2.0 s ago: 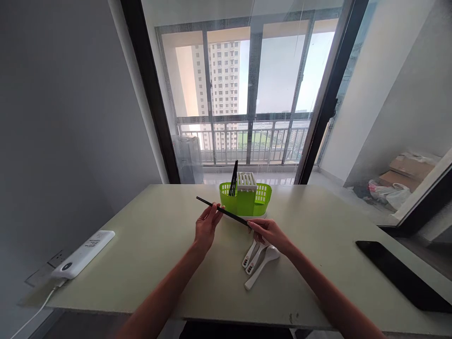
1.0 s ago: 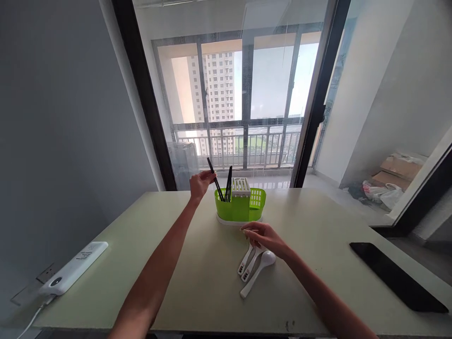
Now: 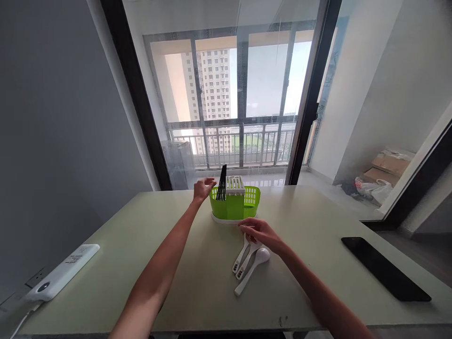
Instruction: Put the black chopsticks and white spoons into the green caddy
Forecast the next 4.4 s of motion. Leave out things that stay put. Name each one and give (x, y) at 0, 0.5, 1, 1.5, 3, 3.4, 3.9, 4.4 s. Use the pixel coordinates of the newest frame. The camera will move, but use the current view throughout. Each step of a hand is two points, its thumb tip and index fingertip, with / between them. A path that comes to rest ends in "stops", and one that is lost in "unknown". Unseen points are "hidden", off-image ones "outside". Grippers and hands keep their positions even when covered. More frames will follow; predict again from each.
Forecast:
white spoon: (241, 256) (241, 256) (240, 239) (200, 188) (220, 197) stops
white spoon: (247, 261) (247, 261) (247, 261) (247, 261) (247, 261) (245, 264) (236, 250) (202, 174)
left hand: (218, 180)/(214, 181) (241, 238)/(232, 245) (239, 243)/(232, 250) (208, 189)/(208, 191) (226, 224)/(226, 211) (266, 245)/(258, 230) (252, 232)/(251, 232) (193, 165)/(192, 163)
right hand: (242, 227)/(238, 228) (266, 206)/(262, 214) (261, 208)/(258, 217) (259, 209)/(257, 218) (257, 210)/(255, 219) (262, 208)/(260, 217) stops

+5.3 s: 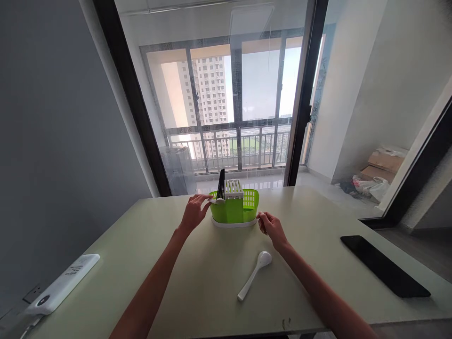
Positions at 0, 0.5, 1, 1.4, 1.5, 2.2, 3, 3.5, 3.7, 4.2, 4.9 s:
green utensil caddy: (234, 207) (234, 207) (234, 207) (234, 207) (234, 207) (234, 207) (234, 207) (233, 208) (234, 206) (255, 201) (271, 197)
white spoon: (256, 273) (256, 273) (257, 253) (220, 204) (210, 191) (211, 196) (208, 198) hidden hidden hidden hidden
left hand: (210, 203)/(214, 198) (266, 262)/(259, 244) (252, 257)/(254, 257) (223, 197)/(226, 200) (212, 183)/(215, 185) (209, 194)/(213, 192) (199, 202)/(206, 193) (184, 233)/(187, 227) (185, 238)/(188, 233) (185, 240)/(188, 238) (185, 241)/(189, 238)
right hand: (259, 212)/(258, 220) (260, 212)/(259, 220) (259, 211)/(258, 220) (259, 212)/(258, 220) (259, 211)/(258, 220) (259, 212)/(258, 221) (259, 212)/(257, 221) (243, 215)/(243, 211) (246, 211)/(247, 211) (269, 204)/(270, 203) (286, 205)/(290, 199)

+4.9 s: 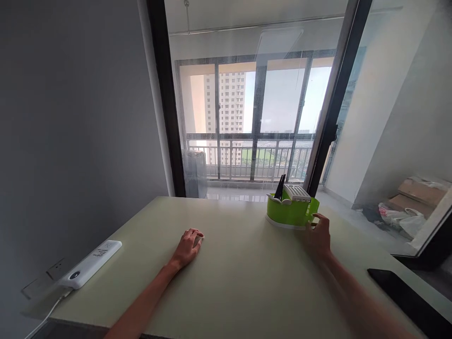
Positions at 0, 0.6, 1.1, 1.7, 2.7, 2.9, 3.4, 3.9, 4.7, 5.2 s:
right hand: (306, 221)/(310, 216) (262, 247)/(258, 248) (264, 250)/(259, 251) (264, 250)/(260, 251) (264, 249)/(260, 250) (264, 249)/(260, 250) (265, 249)/(260, 250) (264, 249)/(260, 251) (268, 245)/(262, 241) (299, 230)/(307, 217)

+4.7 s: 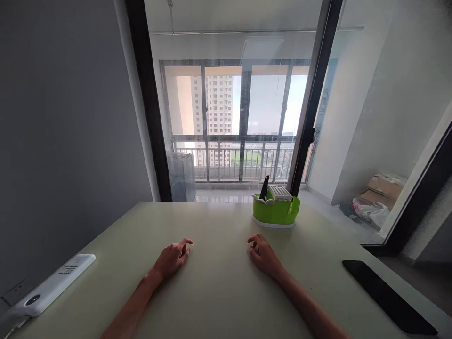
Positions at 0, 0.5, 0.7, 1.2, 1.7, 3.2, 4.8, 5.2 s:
green utensil caddy: (275, 210) (275, 210) (275, 210) (272, 213) (239, 221) (232, 228) stops
bunch of black chopsticks: (264, 189) (264, 189) (264, 189) (264, 189) (264, 189) (218, 202) (139, 267) (154, 267)
left hand: (189, 250)/(192, 247) (189, 251)/(193, 248) (190, 251)/(193, 250) (190, 252)/(194, 250) (191, 250)/(194, 249) (224, 190)/(221, 194) (159, 221)/(146, 225) (190, 211)/(187, 207)
right hand: (253, 248)/(248, 244) (283, 231)/(290, 217) unknown

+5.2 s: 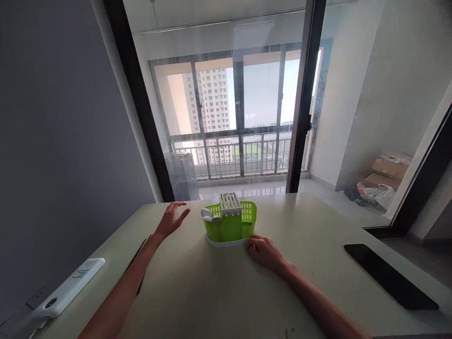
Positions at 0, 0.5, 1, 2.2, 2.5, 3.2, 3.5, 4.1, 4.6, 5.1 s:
green utensil caddy: (230, 225) (230, 225) (230, 225) (230, 225) (230, 225) (230, 225) (232, 221) (215, 213) (176, 211) (167, 212)
bunch of white spoons: (210, 217) (215, 215) (212, 210) (165, 252) (162, 257) (164, 251) stops
left hand: (189, 210)/(186, 206) (223, 217)/(221, 213) (215, 204)/(213, 210) (183, 231)/(169, 238) (182, 233)/(171, 240) (198, 201)/(195, 202) (242, 205)/(239, 194) (225, 211)/(224, 199) (178, 201)/(179, 195) (168, 203)/(169, 197)

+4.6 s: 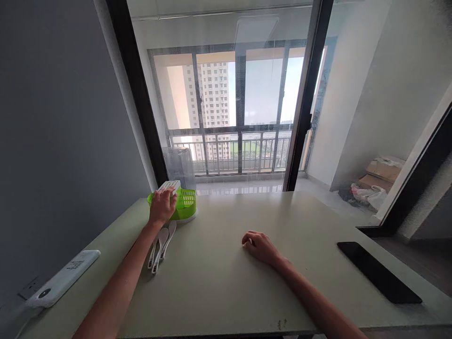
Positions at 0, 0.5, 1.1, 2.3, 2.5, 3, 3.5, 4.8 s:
green utensil caddy: (173, 205) (164, 206) stops
left hand: (176, 196)/(176, 189) (166, 197)/(167, 191) (208, 218)/(211, 210) (223, 237)/(223, 227) (223, 237)/(223, 228) (223, 237)/(223, 228) (223, 237)/(223, 228) (224, 245)/(226, 233)

